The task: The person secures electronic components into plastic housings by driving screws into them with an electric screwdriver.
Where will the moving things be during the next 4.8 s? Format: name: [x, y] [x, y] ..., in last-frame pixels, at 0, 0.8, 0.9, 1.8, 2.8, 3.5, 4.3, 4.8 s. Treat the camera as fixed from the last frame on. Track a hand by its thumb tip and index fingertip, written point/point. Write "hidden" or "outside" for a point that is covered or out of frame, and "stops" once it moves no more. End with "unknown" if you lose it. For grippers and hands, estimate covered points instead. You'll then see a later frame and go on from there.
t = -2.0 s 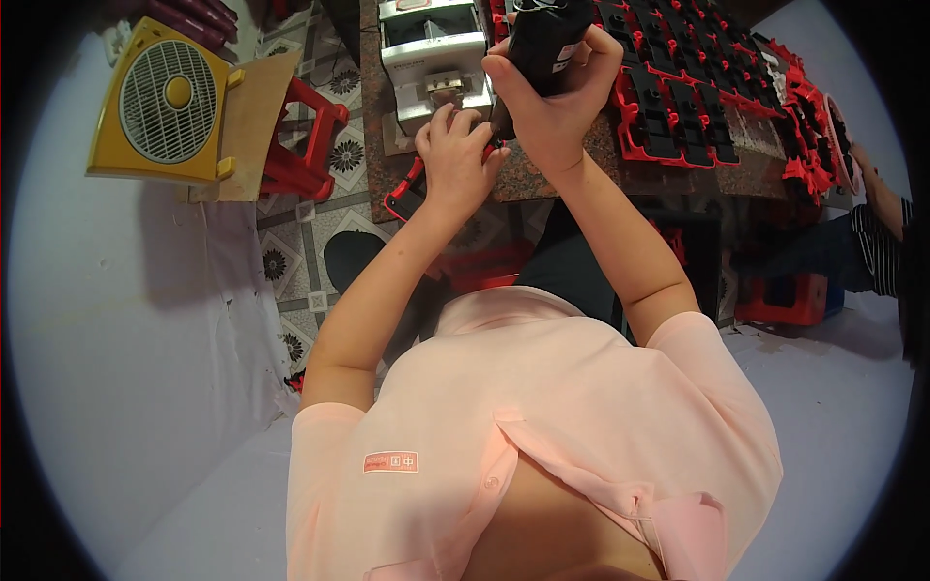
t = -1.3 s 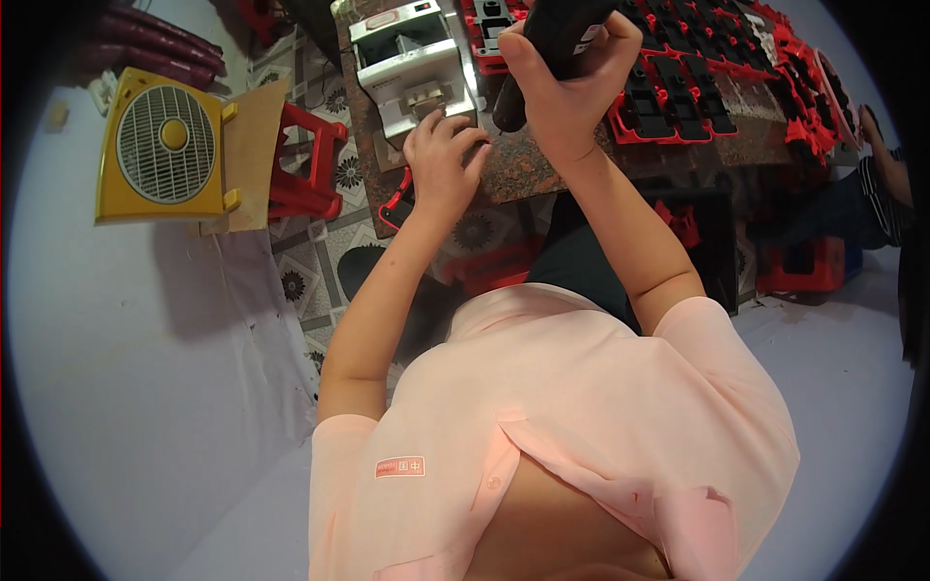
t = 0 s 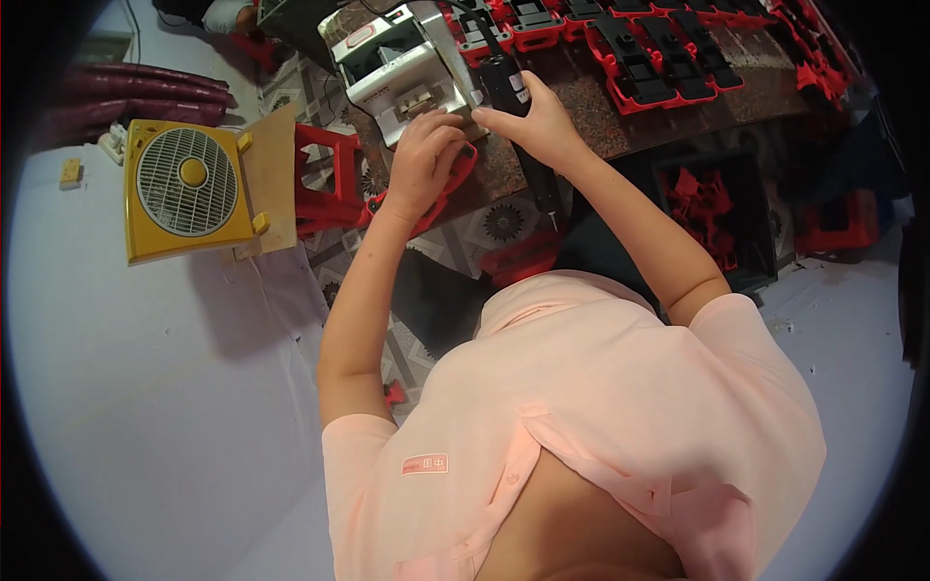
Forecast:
black electric screwdriver: [519, 123] [508, 132] [527, 126] [526, 124] [527, 128] [521, 76] [553, 95] [511, 85]
left hand: [464, 143]/[463, 136] [448, 157]/[442, 150] [464, 162]/[460, 159] [466, 159]/[459, 153] [467, 165]/[471, 141] [475, 173]/[460, 136] [465, 176]/[459, 151] [453, 174]/[454, 144]
right hand: [474, 112]/[492, 95] [481, 153]/[490, 130] [488, 138]/[501, 114] [486, 140]/[502, 109] [485, 142]/[502, 113] [477, 84]/[496, 29] [513, 70]/[526, 57] [445, 75]/[482, 20]

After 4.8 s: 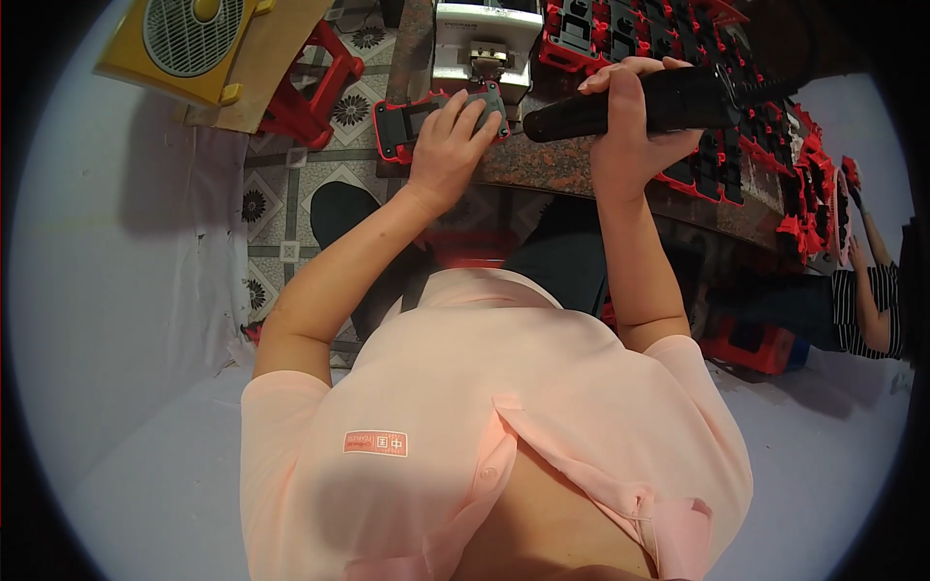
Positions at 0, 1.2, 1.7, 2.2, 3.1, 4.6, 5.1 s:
black electric screwdriver: [639, 106] [605, 83] [589, 69] [570, 54] [599, 83] [604, 16] outside
red and black plastic housing: [676, 157] [676, 157] [676, 157] [676, 157] [676, 157] [520, 124] [501, 122]
left hand: [474, 137]/[497, 111] [475, 138]/[497, 113] [480, 141]/[496, 112] [478, 139]/[495, 113] [480, 142]/[498, 115] [513, 169]/[533, 118] [517, 142]/[533, 111]
right hand: [602, 61]/[652, 48] [544, 61]/[603, 40] [517, 56]/[570, 25] [492, 46]/[555, 23] [590, 38]/[618, 29] outside outside

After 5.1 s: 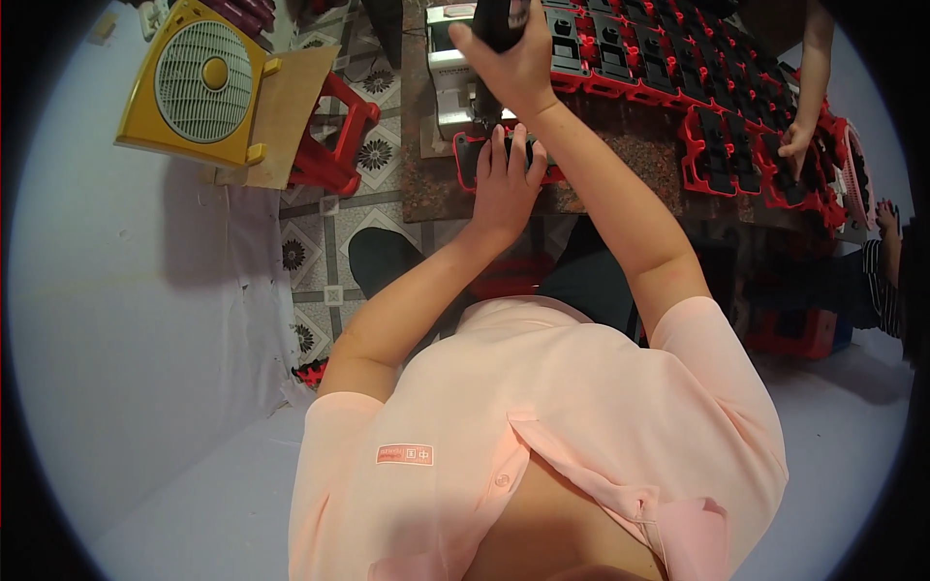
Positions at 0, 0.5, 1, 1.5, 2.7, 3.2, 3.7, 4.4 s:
black electric screwdriver: [497, 36] [479, 44] [474, 50] [457, 51] [478, 90] [443, 103] [495, 50] [560, 56]
red and black plastic housing: [509, 160] [502, 161] [499, 158] [498, 156] [498, 172] [499, 175] [496, 176] [474, 177]
left hand: [531, 173]/[539, 141] [539, 174]/[544, 152] [540, 176]/[544, 155] [539, 172]/[537, 154] [533, 189]/[540, 152] [547, 184]/[543, 145] [528, 191]/[537, 150] [508, 194]/[506, 153]
right hand: [446, 30]/[489, 4] [434, 25]/[464, 6] [428, 43]/[461, 20] [410, 49]/[440, 20] [433, 47]/[455, 59] [387, 150]/[413, 89] [453, 25]/[477, 25] [529, 14]/[553, 25]

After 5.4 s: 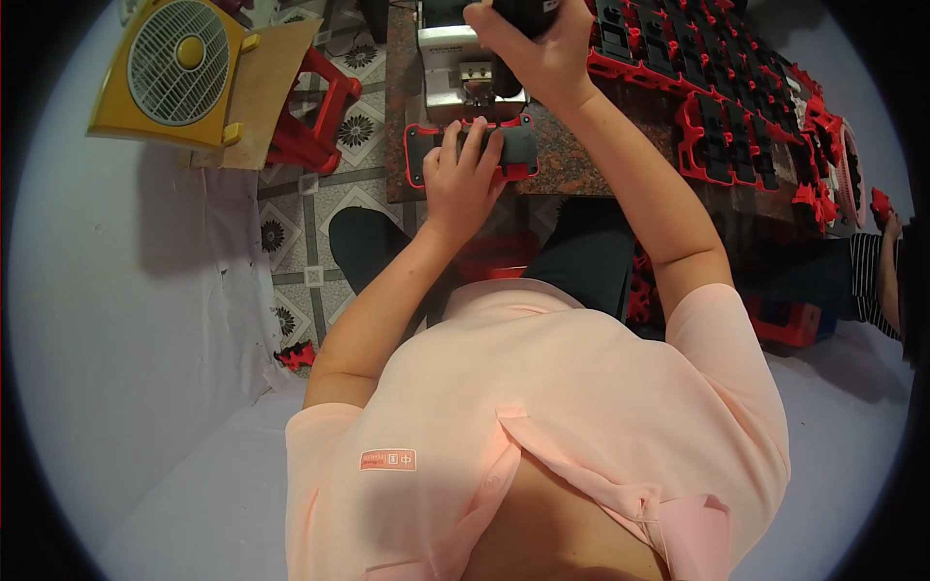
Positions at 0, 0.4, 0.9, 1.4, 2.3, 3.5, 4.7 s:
black electric screwdriver: [519, 26] [479, 16] [614, 92] [613, 94] [621, 93] [820, 205] [732, 133]
red and black plastic housing: [469, 153] [471, 151] [469, 149] [467, 150] [469, 152] [714, 273] hidden
red and black plastic housing: [708, 138] [708, 138] [708, 138] [708, 138] [708, 138] [708, 138] [568, 123]
left hand: [496, 176]/[497, 131] [500, 177]/[497, 129] [495, 174]/[497, 128] [492, 174]/[496, 128] [494, 175]/[497, 129] [692, 256]/[731, 229] [516, 157]/[549, 141]
right hand: [462, 5]/outside outside [549, 76]/[594, 64] [566, 69]/[592, 50] [584, 63]/[609, 50] [808, 174]/[816, 177] [708, 101]/[722, 112]

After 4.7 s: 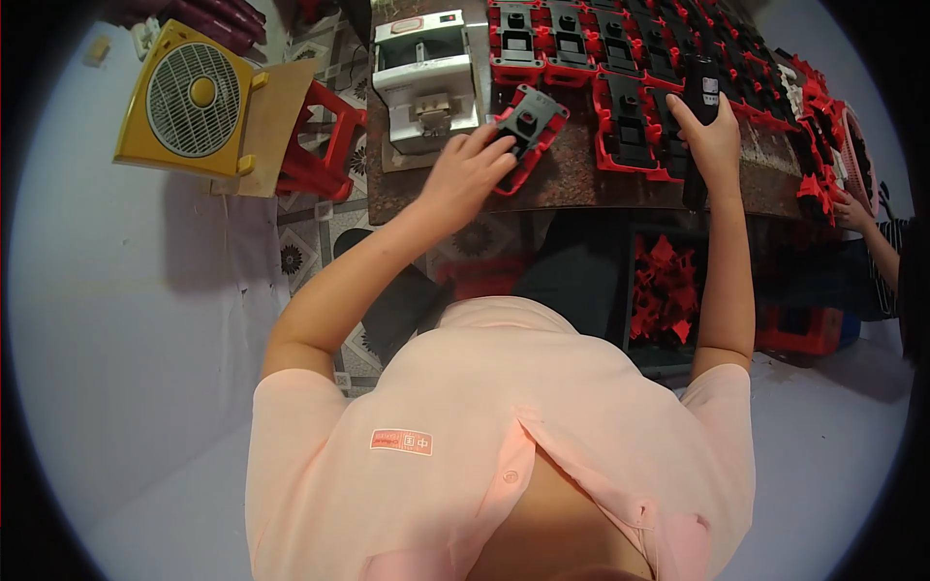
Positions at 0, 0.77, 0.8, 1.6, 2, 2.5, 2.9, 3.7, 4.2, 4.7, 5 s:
black electric screwdriver: [700, 123] [528, 49] [507, 43] [422, 38] [432, 41] [379, 75] [366, 69] [416, 47] [383, 105] [354, 117] [383, 79]
red and black plastic housing: [520, 138] [446, 158] [446, 156] [458, 163] stops
left hand: [481, 177]/[508, 158] [447, 180]/[453, 148] [447, 178]/[454, 146] [483, 184]/[482, 139] [485, 183]/[483, 140] [488, 187]/[483, 138] [490, 185]/[485, 145] [489, 184]/[484, 138] [489, 193]/[482, 149] [493, 175]/[487, 136] [488, 181]/[484, 144]
right hand: [667, 93]/[689, 103] [456, 55]/[496, 27] [437, 54]/[482, 27] [382, 26]/[409, 11] [394, 30]/[420, 14] [338, 34]/[369, 33] [319, 70]/[345, 51] [379, 22]/[401, 15] [325, 119]/[360, 83] [312, 172]/[329, 114] [343, 51]/[373, 57]

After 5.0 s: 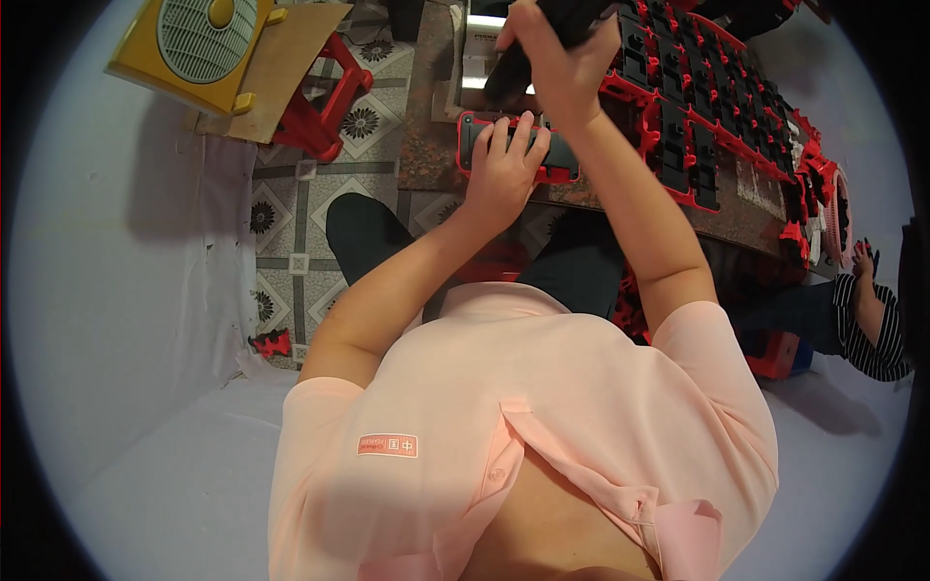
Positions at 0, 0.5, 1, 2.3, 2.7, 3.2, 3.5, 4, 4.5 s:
black electric screwdriver: [541, 41] [537, 34] [590, 49] [531, 24] [599, 80] [578, 82] [610, 84] [820, 304] [710, 112]
red and black plastic housing: [517, 148] [474, 143] [472, 143] [466, 146] [463, 145] [462, 148] [461, 149] hidden hidden
red and black plastic housing: [668, 145] [668, 145] [668, 145] [668, 145] [668, 145] [668, 145] [668, 145] [666, 141] [539, 139]
left hand: [532, 168]/[543, 131] [491, 168]/[497, 120] [493, 168]/[493, 117] [488, 172]/[487, 123] [480, 169]/[485, 119] [479, 171]/[486, 124] [481, 167]/[485, 123] [659, 209]/[681, 184] [479, 166]/[508, 153]
right hand: outside/[533, 15] outside [567, 9]/[587, 19] outside [563, 45]/[585, 54] [507, 91]/[545, 51] [555, 99]/[590, 63] [847, 311]/[853, 291] [689, 80]/[703, 82]

